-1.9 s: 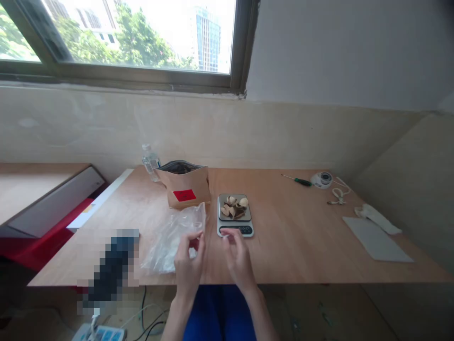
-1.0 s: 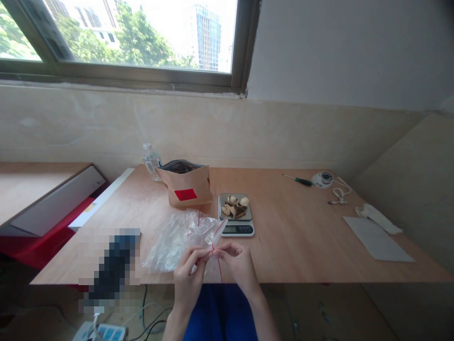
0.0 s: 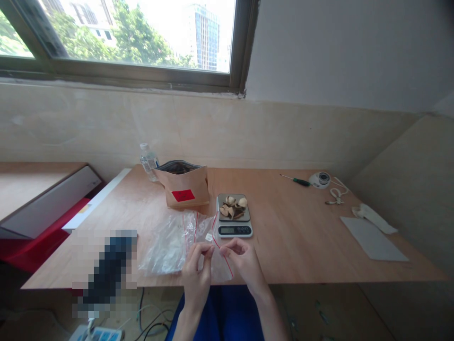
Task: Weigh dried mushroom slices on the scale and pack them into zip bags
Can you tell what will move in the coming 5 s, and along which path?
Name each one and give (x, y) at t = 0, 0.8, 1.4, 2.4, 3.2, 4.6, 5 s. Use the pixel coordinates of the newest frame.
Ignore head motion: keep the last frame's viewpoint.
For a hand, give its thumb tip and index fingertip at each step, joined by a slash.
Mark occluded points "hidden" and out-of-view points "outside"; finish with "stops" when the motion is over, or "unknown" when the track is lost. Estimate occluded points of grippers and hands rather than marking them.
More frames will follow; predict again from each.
clear zip bag with red seal: (211, 248) (209, 240) (208, 239) (211, 240) (208, 240) (214, 239) (225, 241)
bunch of pale dried mushroom slices: (231, 208) (231, 208) (230, 205) (232, 204) (210, 217) (210, 231) (223, 245)
left hand: (209, 250)/(211, 254) (196, 232)/(196, 233) (196, 236)/(195, 238) (198, 237)/(197, 238) (195, 235)/(196, 236) (201, 241)/(200, 241) (206, 232)/(210, 227)
right hand: (222, 247)/(224, 251) (239, 215)/(238, 216) (228, 216)/(224, 208) (235, 207)/(228, 204) (218, 211)/(217, 197) (221, 234)/(228, 216) (242, 232)/(231, 226)

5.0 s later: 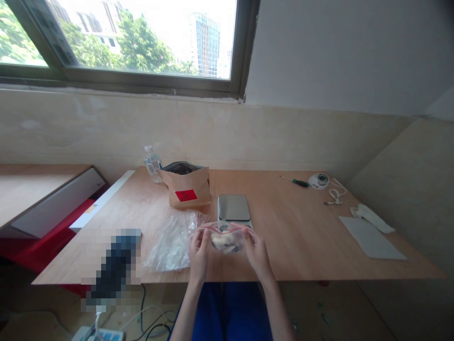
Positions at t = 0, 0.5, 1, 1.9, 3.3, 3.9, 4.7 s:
clear zip bag with red seal: (226, 239) (229, 249) (233, 248) (226, 252) (229, 251) (240, 245) (276, 215)
bunch of pale dried mushroom slices: (225, 242) (224, 250) (230, 250) (225, 253) (227, 253) (235, 246) (275, 217)
left hand: (209, 230)/(212, 225) (205, 232)/(212, 232) (210, 238)/(211, 240) (216, 245)/(219, 246) (211, 239)/(213, 239) (216, 228)/(222, 234) (192, 184)/(193, 178)
right hand: (243, 229)/(232, 224) (251, 235)/(248, 236) (260, 237)/(255, 236) (226, 240)/(224, 245) (247, 237)/(245, 243) (262, 228)/(258, 232) (294, 198)/(290, 203)

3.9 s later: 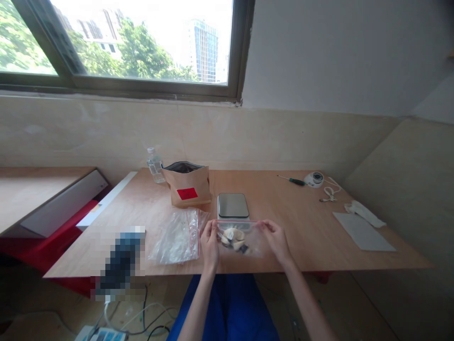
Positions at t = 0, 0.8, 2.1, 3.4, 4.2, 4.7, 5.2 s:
clear zip bag with red seal: (238, 238) (273, 212) stops
brown paper pouch with red label: (188, 185) (188, 185) (190, 197) (194, 198) stops
bunch of pale dried mushroom slices: (233, 239) (272, 214) stops
bunch of brown dried mushroom slices: hidden hidden hidden (205, 196) (230, 203) stops
left hand: (216, 222)/(221, 228) (193, 181)/(194, 175) (184, 196)/(181, 203) (184, 188)/(182, 193) (184, 188)/(182, 194) (185, 189)/(182, 193) (185, 194)/(184, 196)
right hand: (259, 222)/(255, 227) (289, 195)/(287, 200) (184, 202)/(180, 200) (212, 202)/(212, 196) (234, 209)/(230, 200) (235, 205)/(233, 195) (191, 207)/(185, 204)

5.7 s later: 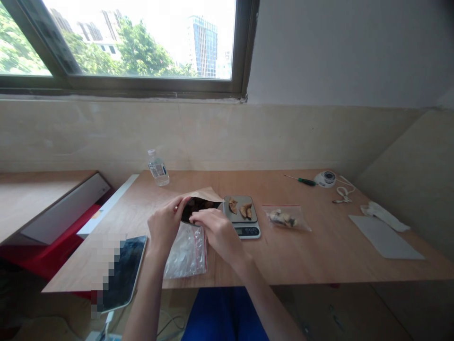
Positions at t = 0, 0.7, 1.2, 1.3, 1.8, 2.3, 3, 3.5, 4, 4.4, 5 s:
brown paper pouch with red label: (199, 203) (201, 205) (198, 202) (198, 202) (199, 202) (200, 203) (201, 202) (199, 201) (200, 201) (196, 198) (192, 184)
small dark mushroom slice: hidden hidden hidden hidden hidden hidden hidden hidden hidden (195, 230) (266, 248)
left hand: (187, 200)/(186, 201) (190, 201)/(188, 202) (190, 206)/(188, 209) (190, 206)/(188, 208) (190, 205)/(189, 206) (190, 200)/(188, 201) (193, 201)/(191, 203) (191, 202)/(190, 204) (190, 198)/(187, 200) (184, 190)/(182, 192) (207, 204)/(205, 198)
right hand: (201, 222)/(189, 221) (232, 220)/(224, 213) (199, 215)/(194, 214) (202, 214)/(198, 213) (208, 221)/(195, 217) (245, 200)/(240, 189) (207, 219)/(195, 222) (203, 214)/(198, 213) (198, 216)/(196, 211) (193, 235)/(190, 226) (268, 233)/(264, 238)

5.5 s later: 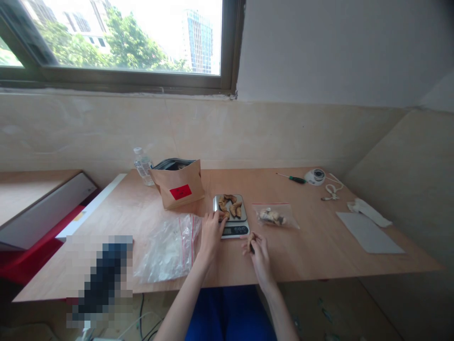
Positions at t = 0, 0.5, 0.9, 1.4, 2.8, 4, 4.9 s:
small dark mushroom slice: (252, 247) (242, 223) (265, 242) (263, 243) (287, 243) (230, 198) (230, 195)
curved tan mushroom slice: (224, 216) (221, 246) (248, 259) (230, 234) (232, 220) (220, 213) (222, 213)
left hand: (225, 218)/(224, 217) (217, 250)/(217, 250) (244, 263)/(245, 262) (229, 239)/(229, 235) (235, 224)/(236, 220) (215, 216)/(210, 211) (232, 268)/(233, 255)
right hand: (252, 238)/(252, 234) (243, 226)/(242, 219) (264, 243)/(263, 237) (261, 244)/(260, 239) (286, 244)/(284, 239) (231, 203)/(228, 199) (272, 241)/(274, 233)

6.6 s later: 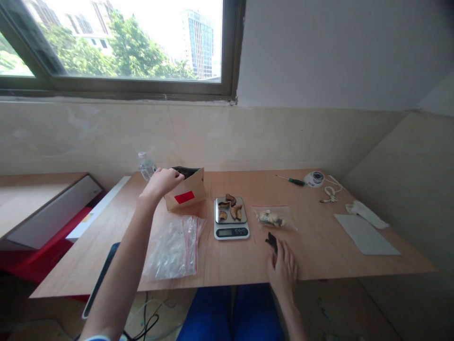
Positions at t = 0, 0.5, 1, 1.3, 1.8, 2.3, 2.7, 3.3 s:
curved tan mushroom slice: (223, 215) (223, 215) (223, 215) (226, 217) (231, 220) (263, 245) (261, 244) (262, 250)
dark-edged pale mushroom slice: hidden hidden hidden (206, 192) (209, 217) (226, 207) stops
left hand: (181, 176)/(177, 185) (189, 178)/(185, 186) (178, 173)/(178, 175) (203, 197)/(202, 187) (207, 222)/(206, 215) (217, 215)/(216, 213) (192, 254)/(191, 247) (193, 253)/(193, 257)
right hand: (273, 253)/(279, 240) (273, 253)/(278, 241) (268, 246)/(273, 233) (225, 221)/(219, 214) (232, 222)/(228, 218) (262, 249)/(263, 241) (265, 249)/(264, 242) (269, 252)/(258, 244)

